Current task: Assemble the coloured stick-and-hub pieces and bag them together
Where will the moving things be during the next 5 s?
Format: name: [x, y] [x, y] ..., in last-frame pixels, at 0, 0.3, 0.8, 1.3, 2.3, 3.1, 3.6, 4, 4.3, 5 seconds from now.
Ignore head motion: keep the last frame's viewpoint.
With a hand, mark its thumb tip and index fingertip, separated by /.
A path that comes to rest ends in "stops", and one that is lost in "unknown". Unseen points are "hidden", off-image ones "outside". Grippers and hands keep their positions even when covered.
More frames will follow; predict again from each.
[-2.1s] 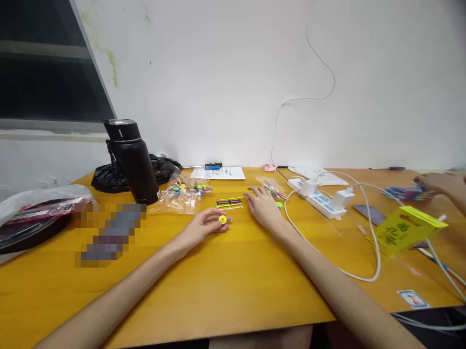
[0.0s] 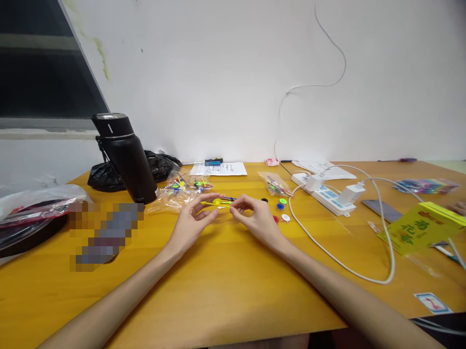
yellow round hub: [217, 203] [216, 204] [216, 205] [215, 207] [219, 202] [219, 204] [220, 205] [185, 220] [165, 231] [165, 231]
yellow arrow stick: [216, 204] [216, 206] [216, 206] [216, 208] [220, 202] [220, 204] [219, 211] [184, 224] [165, 234] [165, 232]
left hand: [221, 210]/[220, 196] [221, 211]/[221, 198] [220, 210]/[221, 198] [219, 211]/[221, 201] [215, 204]/[219, 196] [217, 206]/[220, 198] [220, 209]/[223, 206] [189, 218]/[189, 216] [170, 229]/[167, 230] [227, 220]/[226, 219]
right hand: [233, 210]/[232, 211] [233, 211]/[232, 213] [232, 214]/[231, 216] [230, 216]/[229, 217] [221, 223]/[221, 226] [220, 226]/[221, 230] [219, 233]/[218, 235] [219, 237]/[218, 239] [219, 239]/[218, 241] [263, 203]/[258, 203]

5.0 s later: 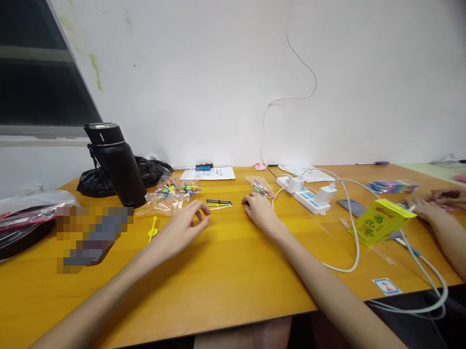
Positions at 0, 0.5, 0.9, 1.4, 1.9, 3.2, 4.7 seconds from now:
black round hub: [247, 203] [212, 220] [210, 219] [209, 218] [207, 217] [207, 209] [205, 203]
black arrow stick: [218, 202] [218, 202] [218, 202] [218, 200] [228, 202] [208, 196] [200, 203]
left hand: [210, 219]/[210, 219] [214, 219]/[216, 213] [214, 219]/[214, 215] [214, 219]/[213, 215] [215, 218]/[212, 216] [212, 213]/[213, 206] [207, 209]/[208, 197]
right hand: [247, 204]/[243, 204] [213, 219]/[209, 210] [227, 212]/[222, 206] [233, 205]/[230, 206] [240, 203]/[242, 207] [222, 202]/[224, 203] [214, 209]/[214, 210]

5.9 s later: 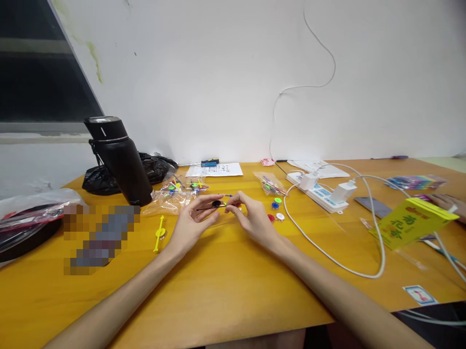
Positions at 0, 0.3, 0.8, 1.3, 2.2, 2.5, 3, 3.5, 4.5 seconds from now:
black round hub: [216, 204] [216, 204] [215, 205] [215, 205] [211, 205] [213, 206] [215, 206] [225, 194] [173, 225]
black arrow stick: [214, 205] [214, 206] [213, 206] [213, 206] [211, 207] [212, 208] [214, 208] [225, 194] [173, 226]
left hand: [221, 213]/[220, 198] [219, 211]/[220, 198] [219, 210]/[219, 198] [219, 210]/[219, 200] [214, 205]/[212, 202] [215, 207]/[212, 202] [214, 205]/[211, 203] [213, 207]/[215, 203] [184, 225]/[176, 226]
right hand: [230, 207]/[229, 209] [228, 208]/[228, 209] [226, 211]/[226, 211] [226, 207]/[227, 207] [223, 210]/[223, 215] [213, 227]/[214, 230] [211, 227]/[215, 231] [224, 212]/[224, 214] [210, 244]/[207, 249]

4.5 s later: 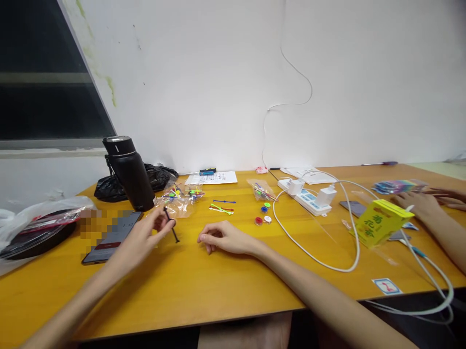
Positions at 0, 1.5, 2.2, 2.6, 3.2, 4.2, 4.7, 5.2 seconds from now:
black round hub: [171, 224] [148, 234] stops
black arrow stick: [171, 225] [146, 234] stops
red round hub: [258, 220] hidden [216, 224] [213, 224] [206, 218] [205, 212] stops
red arrow stick: [222, 208] [222, 208] [222, 208] [222, 208] [226, 194] [202, 211] [203, 214] [203, 215]
left hand: [180, 223]/[174, 225] [210, 229]/[210, 235] [213, 227]/[216, 223] [212, 227]/[214, 224] [208, 216]/[210, 215] [207, 215]/[208, 208] stops
right hand: [201, 239]/[200, 245] [254, 229]/[247, 221] [218, 215]/[217, 215] [232, 207]/[232, 210] [236, 199]/[237, 201] [211, 216]/[213, 219] stops

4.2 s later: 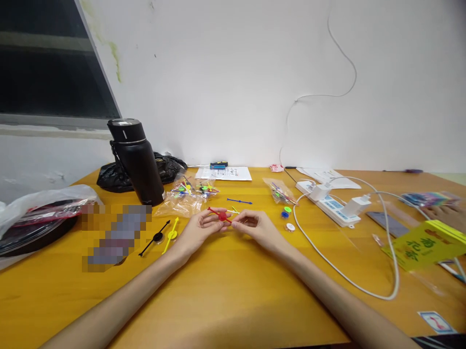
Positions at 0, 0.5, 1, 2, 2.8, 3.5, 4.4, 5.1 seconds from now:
red round hub: [223, 216] [224, 217] [225, 219] [220, 215] [240, 204] [223, 223] hidden [158, 254]
red arrow stick: [221, 215] [221, 219] [223, 221] [220, 217] [240, 204] [223, 226] [151, 271] [156, 258]
left hand: [228, 222]/[226, 212] [229, 224]/[228, 212] [229, 222]/[230, 213] [224, 219]/[222, 210] [221, 217]/[224, 215] [224, 217]/[224, 223] [168, 244]/[164, 242] [165, 240]/[160, 234]
right hand: [233, 223]/[233, 225] [233, 223]/[232, 224] [234, 225]/[232, 225] [227, 231]/[224, 232] [238, 219]/[238, 221] [229, 240]/[228, 240] [230, 242]/[225, 244] [282, 210]/[280, 204]

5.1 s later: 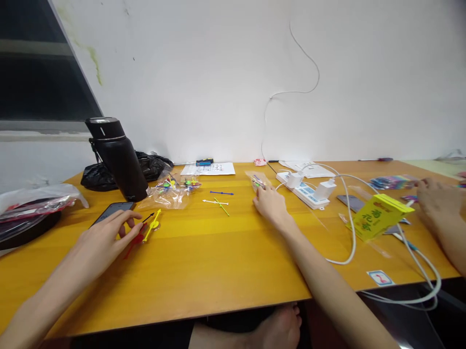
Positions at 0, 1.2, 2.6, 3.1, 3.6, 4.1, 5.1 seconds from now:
blue arrow stick: [222, 193] [230, 192] [219, 194] [209, 200] [207, 203] stops
left hand: [145, 227]/[141, 223] [210, 209]/[212, 206] [209, 208]/[213, 204] [209, 207]/[211, 201] [210, 206]/[211, 196] [209, 205]/[210, 195] [211, 208]/[212, 199]
right hand: [258, 197]/[257, 192] [236, 198]/[235, 198] [223, 195]/[225, 198] [215, 202]/[215, 200] [212, 206]/[213, 206] [212, 204]/[212, 205] [213, 209]/[207, 201]

